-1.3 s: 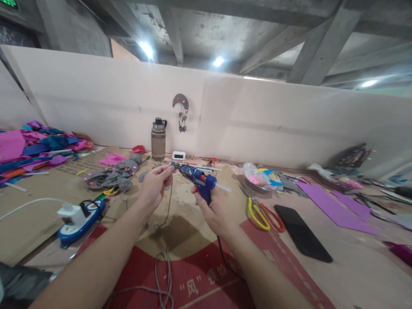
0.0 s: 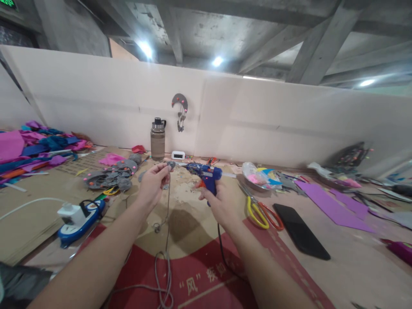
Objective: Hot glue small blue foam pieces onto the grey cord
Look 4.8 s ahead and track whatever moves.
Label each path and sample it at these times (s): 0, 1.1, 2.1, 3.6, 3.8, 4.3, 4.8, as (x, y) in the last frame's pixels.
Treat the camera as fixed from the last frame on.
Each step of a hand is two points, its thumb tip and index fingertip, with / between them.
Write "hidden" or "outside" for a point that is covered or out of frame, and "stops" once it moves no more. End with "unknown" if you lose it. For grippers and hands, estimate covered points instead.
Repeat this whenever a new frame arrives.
grey cord: (168, 230) (174, 223) (176, 222) (175, 221) (177, 219) (186, 244) (188, 242)
small grey-blue foam piece: (171, 165) (181, 171) (186, 173) (184, 175) (182, 175) (187, 178) (186, 181)
blue hot glue gun: (206, 173) (216, 195) stops
left hand: (172, 167)/(171, 169) (182, 173)/(180, 170) (185, 175)/(185, 174) (185, 177)/(184, 180) (182, 176)/(182, 182) (186, 177)/(186, 181) (188, 180)/(186, 184)
right hand: (204, 188)/(200, 184) (186, 174)/(185, 176) (192, 172)/(190, 179) (188, 176)/(188, 181) (186, 177)/(187, 177) (190, 177)/(189, 178) (191, 181)/(190, 182)

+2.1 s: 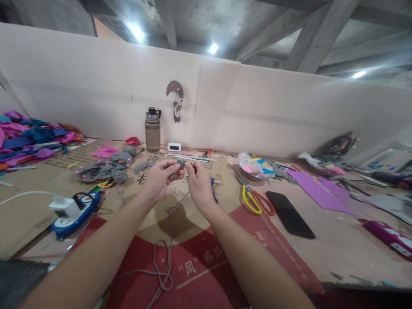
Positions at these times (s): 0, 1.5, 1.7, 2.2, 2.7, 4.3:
grey cord: (173, 211) (172, 211) (174, 208) (184, 231) (185, 230) (184, 226)
small grey-blue foam piece: (182, 163) (180, 165) (178, 166) (183, 169) (182, 172) (173, 166)
scissors with yellow and red handles: (252, 197) (252, 197) (252, 197) (252, 197) (252, 197) (247, 190)
left hand: (181, 165)/(181, 164) (181, 167)/(180, 170) (178, 167)/(178, 173) (182, 167)/(182, 171) (184, 170)/(182, 174) (173, 167)/(172, 169)
right hand: (188, 162)/(186, 169) (184, 166)/(184, 171) (182, 167)/(183, 167) (186, 167)/(185, 169) (187, 171)/(186, 173) (246, 191)/(247, 182)

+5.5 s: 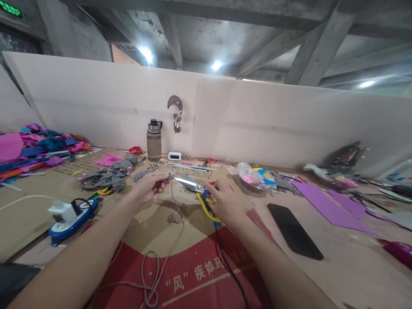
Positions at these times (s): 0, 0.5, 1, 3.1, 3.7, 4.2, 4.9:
grey cord: (180, 233) (179, 236) (179, 237) (168, 239) (167, 236) (173, 239) (168, 254)
small grey-blue foam piece: (171, 177) (173, 178) (173, 179) (171, 173) (172, 172) (172, 175) (198, 208)
blue hot glue gun: (206, 195) (206, 195) (206, 195) (206, 195) (205, 188) (204, 184) (208, 177)
scissors with yellow and red handles: (202, 191) (204, 192) (204, 192) (230, 192) (239, 211) stops
left hand: (170, 175)/(168, 180) (171, 177)/(170, 182) (172, 178)/(171, 184) (171, 173)/(169, 177) (170, 174)/(169, 176) (172, 176)/(171, 179) (195, 206)/(192, 207)
right hand: (210, 197)/(203, 184) (214, 196)/(204, 182) (213, 197)/(203, 184) (235, 196)/(234, 189) unknown

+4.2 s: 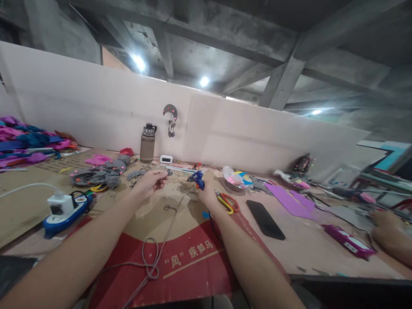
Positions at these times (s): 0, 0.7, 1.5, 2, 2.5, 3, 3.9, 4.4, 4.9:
grey cord: (169, 228) (165, 239) (168, 234) stops
small grey-blue foam piece: (169, 173) (192, 199) (169, 171) stops
left hand: (169, 173)/(168, 175) (190, 198)/(186, 199) (167, 172)/(167, 174) stops
right hand: (198, 189)/(198, 184) (198, 183)/(199, 174) unknown

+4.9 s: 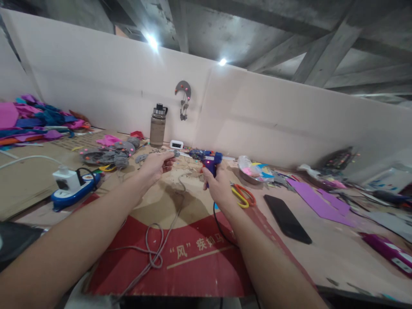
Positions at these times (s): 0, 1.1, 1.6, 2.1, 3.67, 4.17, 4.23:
small grey-blue foam piece: (176, 154) (194, 168) (197, 172) (197, 170) (182, 158) stops
blue hot glue gun: (209, 160) hidden hidden hidden (210, 177) stops
scissors with yellow and red handles: (241, 195) (241, 195) (241, 195) (241, 195) (227, 186) (231, 168) (222, 171)
left hand: (175, 154)/(174, 155) (193, 168)/(190, 172) (197, 171)/(195, 177) (198, 167)/(196, 174) (181, 156)/(179, 162) stops
right hand: (206, 168)/(206, 164) (200, 172)/(197, 171) (201, 174)/(199, 173) (202, 171)/(200, 173) (230, 188)/(233, 189) (223, 178)/(224, 164) (219, 180)/(218, 164)

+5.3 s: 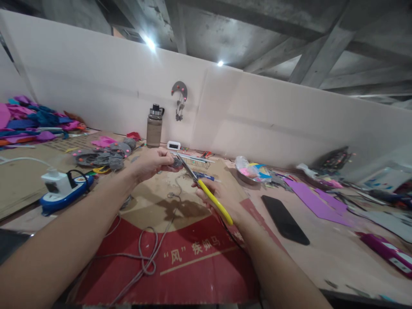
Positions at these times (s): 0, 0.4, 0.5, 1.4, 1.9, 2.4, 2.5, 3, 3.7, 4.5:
left hand: (177, 162)/(177, 163) (177, 161)/(178, 162) (177, 160)/(177, 162) (173, 156)/(172, 157) (174, 155)/(173, 156) (173, 156)/(173, 155) (173, 156)/(174, 156) (175, 157)/(176, 156) (174, 155)/(174, 155) (178, 158)/(176, 158)
right hand: (196, 190)/(192, 187) (196, 191)/(192, 186) (196, 192)/(192, 187) (197, 187)/(197, 176) (205, 187)/(202, 172) stops

